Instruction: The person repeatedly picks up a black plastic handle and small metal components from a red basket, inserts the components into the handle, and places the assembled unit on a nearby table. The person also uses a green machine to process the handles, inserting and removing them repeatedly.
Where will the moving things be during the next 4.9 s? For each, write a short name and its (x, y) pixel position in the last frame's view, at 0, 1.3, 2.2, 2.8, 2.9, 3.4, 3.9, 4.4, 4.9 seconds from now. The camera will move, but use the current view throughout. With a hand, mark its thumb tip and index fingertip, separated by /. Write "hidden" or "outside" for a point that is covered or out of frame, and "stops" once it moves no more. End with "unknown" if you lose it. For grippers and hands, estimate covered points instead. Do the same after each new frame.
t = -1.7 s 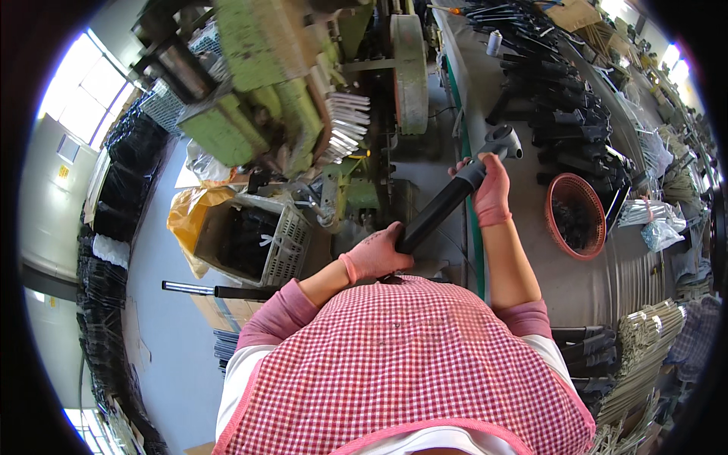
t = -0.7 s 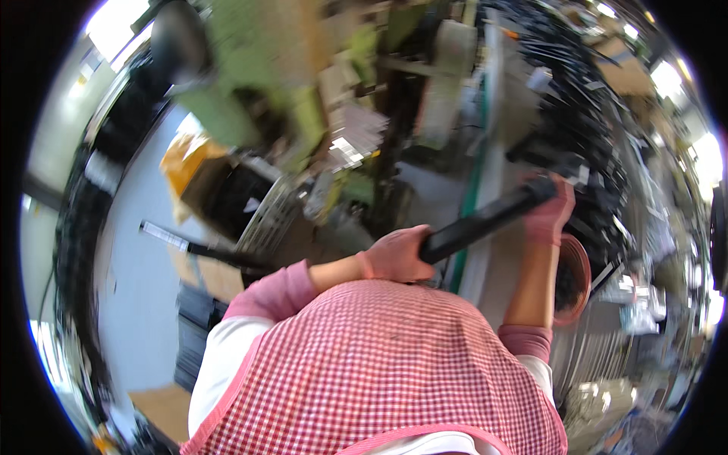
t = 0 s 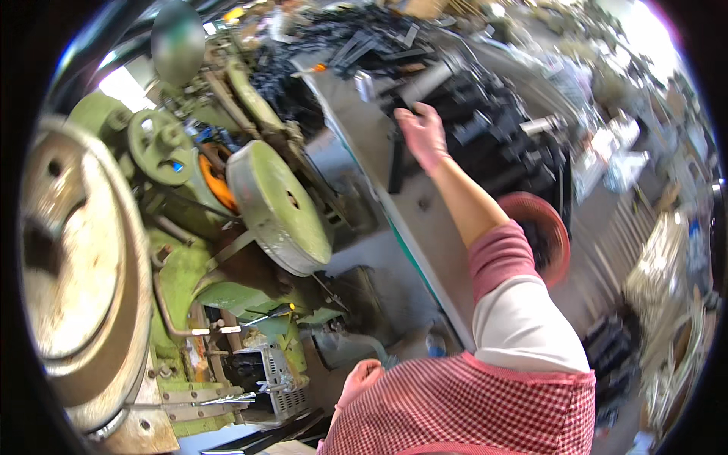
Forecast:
black handle with grey head: (416, 90) (490, 141) stops
black handle with grey head: hidden (385, 290) (365, 308) (297, 403) (287, 411) (275, 406) (280, 394) (263, 394) (354, 366)
small black plastic clip: (424, 204) (424, 204) (406, 303) (281, 393) (262, 398) (253, 391) (265, 383) hidden hidden
left hand: (378, 368)/(376, 362) (370, 248)/(381, 257) (375, 314)/(349, 290) (307, 407)/(283, 391) (291, 409)/(264, 397) (280, 404)/(268, 393) (288, 397)/(284, 394) (277, 403)/(275, 397) (342, 436)/(335, 423)
right hand: (398, 123)/(405, 121) (428, 282)/(430, 275) (419, 300)/(411, 294) (298, 379)/(307, 378) (280, 385)/(288, 382) (266, 380)/(267, 377) (275, 373)/(279, 369) (264, 384)/(269, 379) (375, 336)/(379, 337)

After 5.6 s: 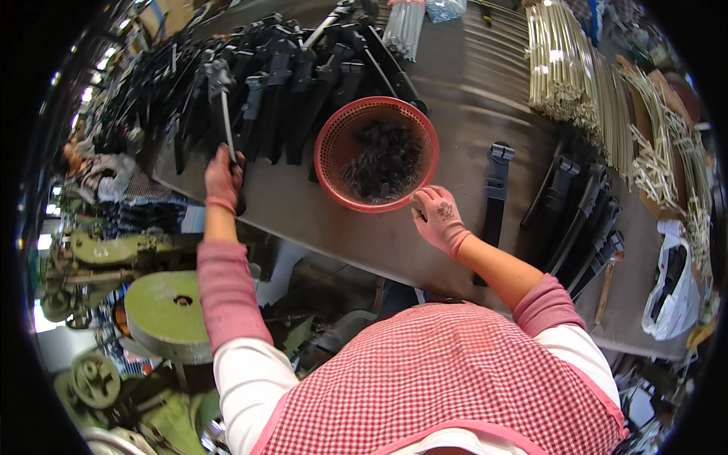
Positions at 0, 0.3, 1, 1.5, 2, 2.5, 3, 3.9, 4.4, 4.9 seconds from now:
black handle with grey head: (224, 127) (248, 126) stops
small black plastic clip: hidden hidden hidden (373, 172) (365, 162) (361, 159) (366, 157) (391, 221) (401, 231) (401, 231)
bunch of small metal springs: hidden hidden hidden (393, 172) (380, 169) (385, 170) (379, 164) (404, 234) (421, 230) (426, 199)
left hand: (222, 146)/(234, 153) (328, 130)/(332, 127) (359, 167)/(360, 161) (367, 174)/(374, 171) (374, 179)/(374, 168) (368, 172)/(372, 165) (357, 166)/(370, 160) (374, 216)/(378, 215) (365, 180)/(373, 175) (372, 174)/(362, 169)
right hand: (416, 210)/(416, 202) (402, 199)/(409, 199) (398, 197)/(403, 194) (400, 167)/(393, 166) (384, 162)/(380, 164) (387, 173)/(385, 166) (382, 166)/(381, 160) (394, 242)/(398, 231) (416, 225)/(412, 227) (437, 189)/(423, 189)

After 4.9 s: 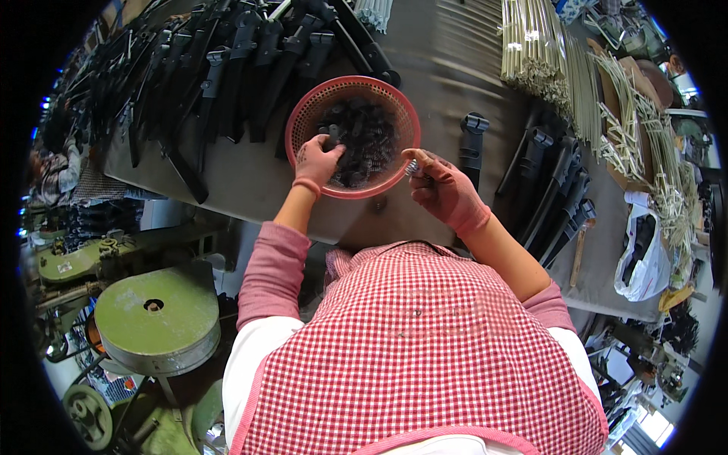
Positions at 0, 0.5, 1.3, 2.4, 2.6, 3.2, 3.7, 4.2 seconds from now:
small black plastic clip: (331, 139) (377, 180) (368, 198) (393, 202) (412, 203) (402, 215) stops
small black plastic clip: hidden hidden hidden hidden hidden (330, 149) (387, 170) (408, 184)
bunch of small metal springs: (412, 168) (406, 188) (422, 199) (407, 219) (412, 212) (426, 194) (424, 185) (430, 204)
left hand: (346, 145)/(334, 142) (392, 197)/(396, 178) (382, 198)/(392, 196) (383, 208)/(385, 201) (349, 173)/(355, 164) (336, 152)/(333, 147) (404, 186)/(406, 173) (420, 205)/(421, 195)
right hand: (423, 157)/(408, 158) (420, 177)/(406, 187) (418, 197)/(409, 198) (397, 225)/(395, 212) (413, 212)/(414, 201) (426, 173)/(417, 189) (438, 172)/(429, 182) (440, 204)/(428, 211)

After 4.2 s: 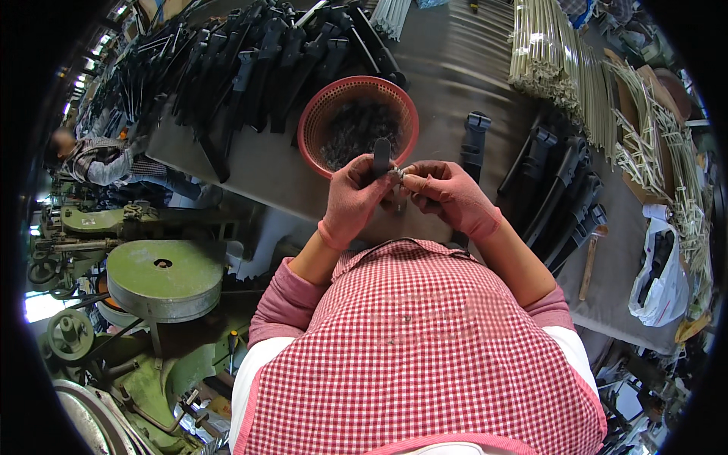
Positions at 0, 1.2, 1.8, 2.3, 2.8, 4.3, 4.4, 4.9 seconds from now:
small black plastic clip: (382, 155) (399, 173) (388, 185) (349, 199) hidden (340, 195) stops
small black plastic clip: hidden hidden hidden hidden hidden (402, 183) (393, 194) (354, 212)
bunch of small metal springs: (402, 173) hidden hidden (387, 200) (420, 178) hidden hidden (425, 190)
left hand: (392, 174)/(396, 167) (406, 179)/(402, 178) (382, 197)/(384, 194) (348, 207)/(347, 201) (363, 171)/(358, 164) (392, 191)/(399, 192) (384, 204)/(387, 202) (350, 172)/(352, 164)
right hand: (410, 173)/(401, 181) (414, 159)/(400, 167) (396, 187)/(396, 185) (385, 197)/(381, 201) (420, 165)/(412, 174) (410, 196)/(401, 196) (416, 208)/(408, 202) (429, 183)/(424, 188)

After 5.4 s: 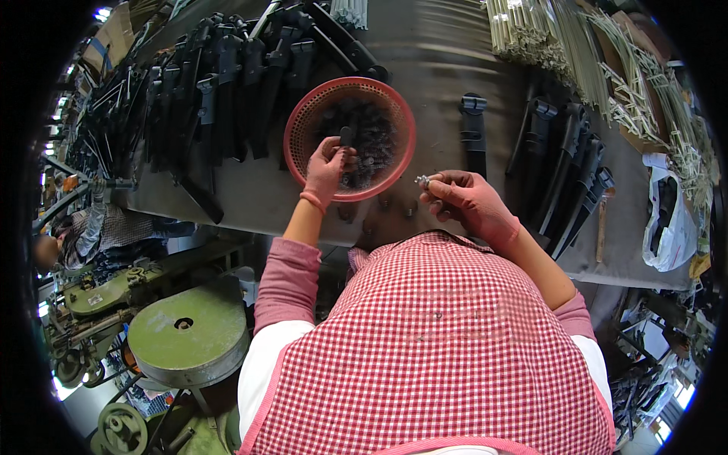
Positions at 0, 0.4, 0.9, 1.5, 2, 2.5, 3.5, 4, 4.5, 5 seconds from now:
small black plastic clip: (346, 138) (383, 176) (393, 187) (399, 217) (325, 232) (325, 229) (325, 222) stops
small black plastic clip: hidden hidden hidden hidden hidden hidden (397, 189) (400, 210) (360, 225) (303, 215)
bunch of small metal springs: (423, 181) (407, 191) (420, 181) hidden hidden (424, 197) (420, 192) hidden hidden hidden
left hand: (346, 148)/(350, 141) (391, 195)/(396, 179) (404, 198)/(407, 191) (395, 230)/(397, 225) (335, 230)/(326, 222) (353, 172)/(354, 165) (403, 204)/(404, 186) (398, 227)/(400, 216) (354, 236)/(351, 226) (310, 209)/(303, 201)
right hand: (435, 181)/(426, 186) (423, 182)/(406, 203) (424, 193)/(414, 193) (411, 220)/(405, 216) (402, 229)/(397, 226) (432, 193)/(428, 199) (433, 196)/(425, 185) (418, 223)/(408, 213) (401, 254)/(387, 232) (390, 162)/(393, 150)

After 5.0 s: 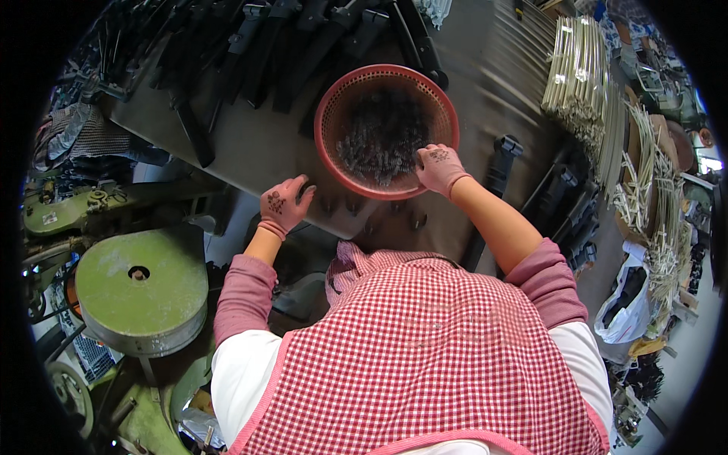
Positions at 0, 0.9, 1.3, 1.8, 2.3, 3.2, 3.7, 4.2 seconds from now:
small black plastic clip: hidden (403, 121) (416, 114) (423, 120) (447, 140) (442, 170) (433, 235) (447, 219)
bunch of small metal springs: hidden (440, 129) (447, 124) (455, 120) (466, 121) (465, 186) hidden hidden
left hand: (316, 187)/(311, 176) (403, 131)/(403, 131) (417, 130)/(422, 124) (431, 135)/(432, 127) (457, 160)/(446, 141) (450, 187)/(453, 182) (425, 244)/(427, 243) (416, 183)/(416, 172)
right hand: (414, 168)/(420, 157) (437, 135)/(435, 130) (465, 120)/(455, 114) (464, 118)/(455, 111) (468, 119)/(453, 110) (469, 191)/(458, 177) (438, 242)/(434, 238) (442, 231)/(446, 219)

